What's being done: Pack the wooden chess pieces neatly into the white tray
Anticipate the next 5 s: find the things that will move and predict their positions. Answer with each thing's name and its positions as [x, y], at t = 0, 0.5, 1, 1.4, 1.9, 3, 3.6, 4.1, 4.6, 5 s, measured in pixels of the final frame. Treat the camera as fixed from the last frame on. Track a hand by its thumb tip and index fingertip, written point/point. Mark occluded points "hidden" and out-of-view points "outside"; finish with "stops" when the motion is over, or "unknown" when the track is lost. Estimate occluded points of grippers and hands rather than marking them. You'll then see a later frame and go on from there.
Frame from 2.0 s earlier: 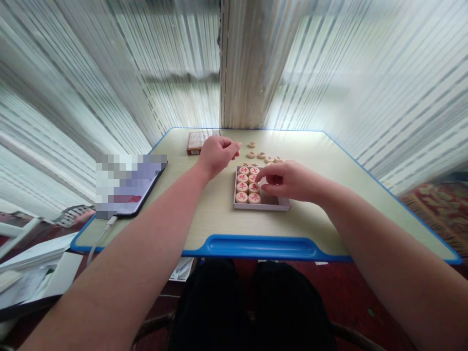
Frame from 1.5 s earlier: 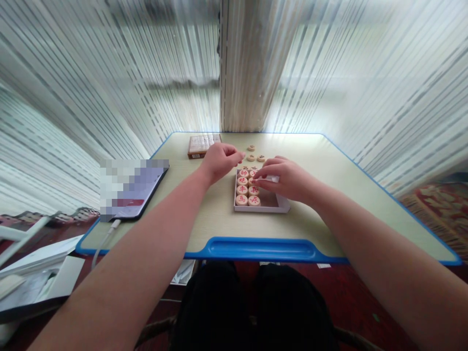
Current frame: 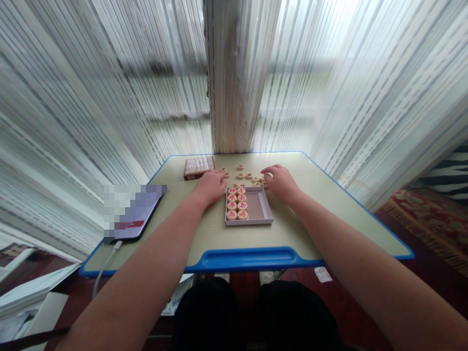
left hand: [226, 179]/[228, 178] [223, 182]/[233, 177] [224, 174]/[230, 173] [217, 166]/[220, 162] [226, 165]/[230, 173] [235, 167]/[237, 186] [232, 168]/[238, 183] [231, 168]/[234, 179] [231, 170]/[230, 179] [234, 171]/[235, 185]
right hand: [266, 173]/[261, 172] [281, 180]/[278, 181] [267, 182]/[268, 177] [255, 178]/[250, 176] [254, 178]/[248, 177] [242, 168]/[242, 165] [262, 169]/[260, 168] [266, 179]/[263, 176] [265, 183]/[257, 182] [261, 179]/[247, 177]

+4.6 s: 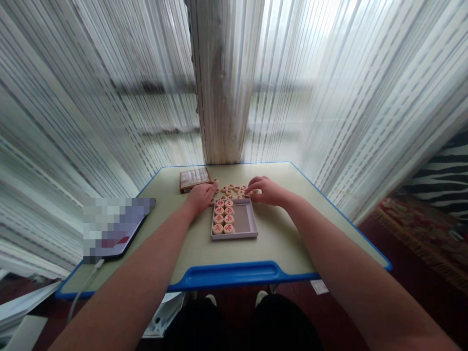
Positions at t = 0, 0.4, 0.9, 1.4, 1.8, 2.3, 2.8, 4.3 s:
white tray: [234, 219] [234, 219] [236, 224] [236, 224] [224, 231] stops
wooden chess piece with black character: hidden hidden hidden hidden hidden hidden [255, 207] [233, 215]
left hand: [218, 182]/[219, 191] [221, 183]/[222, 196] [226, 189]/[222, 204] [208, 179]/[208, 192] [208, 180]/[207, 192] [223, 193]/[216, 205] [216, 202]/[218, 205] [223, 202]/[224, 205]
right hand: [252, 194]/[244, 193] [248, 190]/[236, 187] [238, 191]/[235, 190] [240, 192]/[234, 191] [242, 196]/[240, 196] [239, 195]/[240, 192] [261, 216]/[263, 217] [234, 219]/[233, 214]

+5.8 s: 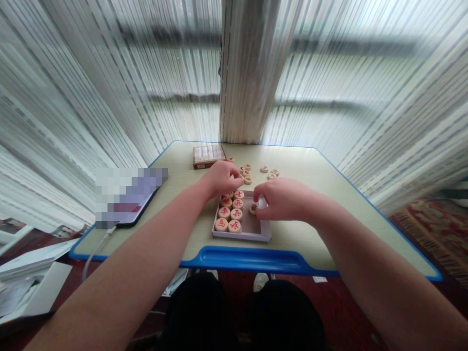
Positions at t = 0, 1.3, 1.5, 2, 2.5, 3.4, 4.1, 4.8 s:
wooden chess piece with black character: hidden hidden hidden hidden hidden [277, 176] [260, 188] [256, 194]
left hand: [239, 180]/[237, 185] [237, 176]/[234, 184] [236, 175]/[234, 184] [236, 176]/[232, 184] [237, 176]/[231, 184] [244, 184]/[247, 189] [242, 185]/[241, 190] [240, 183]/[241, 187]
right hand: [258, 212]/[256, 204] [261, 204]/[258, 200] [260, 204]/[255, 198] [260, 202]/[259, 198] [261, 203]/[260, 199] [284, 178]/[276, 174] [261, 191]/[259, 186] [256, 200]/[255, 197]

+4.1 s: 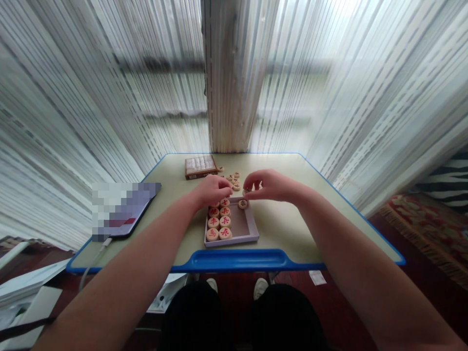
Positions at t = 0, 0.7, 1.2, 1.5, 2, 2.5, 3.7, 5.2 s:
wooden chess piece with black character: hidden hidden hidden [264, 194] [264, 193] [265, 199] [245, 225] [244, 212]
right hand: [246, 195]/[245, 191] [243, 205]/[242, 201] [244, 205]/[245, 202] [259, 191]/[257, 191] [267, 198]/[267, 192] [264, 201]/[269, 197] [250, 229]/[246, 219] [244, 213]/[249, 213]

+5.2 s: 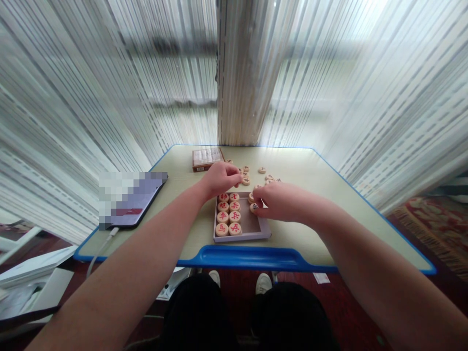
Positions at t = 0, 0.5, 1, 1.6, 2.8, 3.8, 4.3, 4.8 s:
left hand: [242, 177]/[239, 185] [236, 174]/[239, 177] [237, 177]/[239, 180] [233, 174]/[236, 178] [217, 176]/[232, 167] [221, 175]/[232, 175] stops
right hand: [256, 209]/[260, 208] [260, 181]/[265, 184] [264, 191]/[256, 183] [265, 180]/[265, 177] [265, 173]/[260, 159] [271, 172]/[261, 171] [268, 172]/[259, 174] [269, 162]/[257, 163]

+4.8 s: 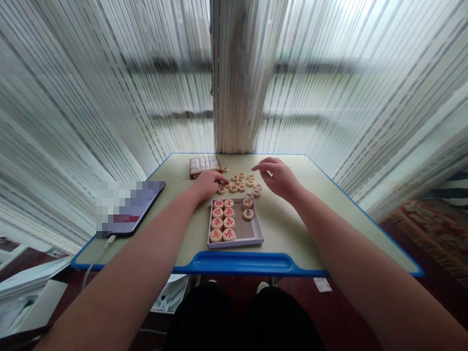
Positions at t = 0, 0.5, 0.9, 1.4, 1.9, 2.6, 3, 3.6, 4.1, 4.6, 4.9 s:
wooden chess piece with black character: hidden hidden hidden hidden hidden [236, 176] [241, 174] [247, 183] [248, 214] stops
left hand: [216, 185]/[228, 183] [215, 185]/[227, 181] [217, 183]/[228, 181] [220, 181]/[227, 181] [223, 181]/[226, 182] [239, 173]/[235, 178] [244, 174]/[241, 169] [243, 180]/[243, 175] [234, 178]/[236, 178] stops
right hand: [261, 170]/[250, 171] [249, 185]/[236, 187] [243, 185]/[234, 185] [244, 188]/[238, 185] [247, 172]/[245, 170] [246, 175]/[246, 173] [246, 177]/[241, 170] [248, 188]/[249, 182] [252, 218]/[253, 212] [249, 215]/[248, 211] [248, 215]/[249, 213]

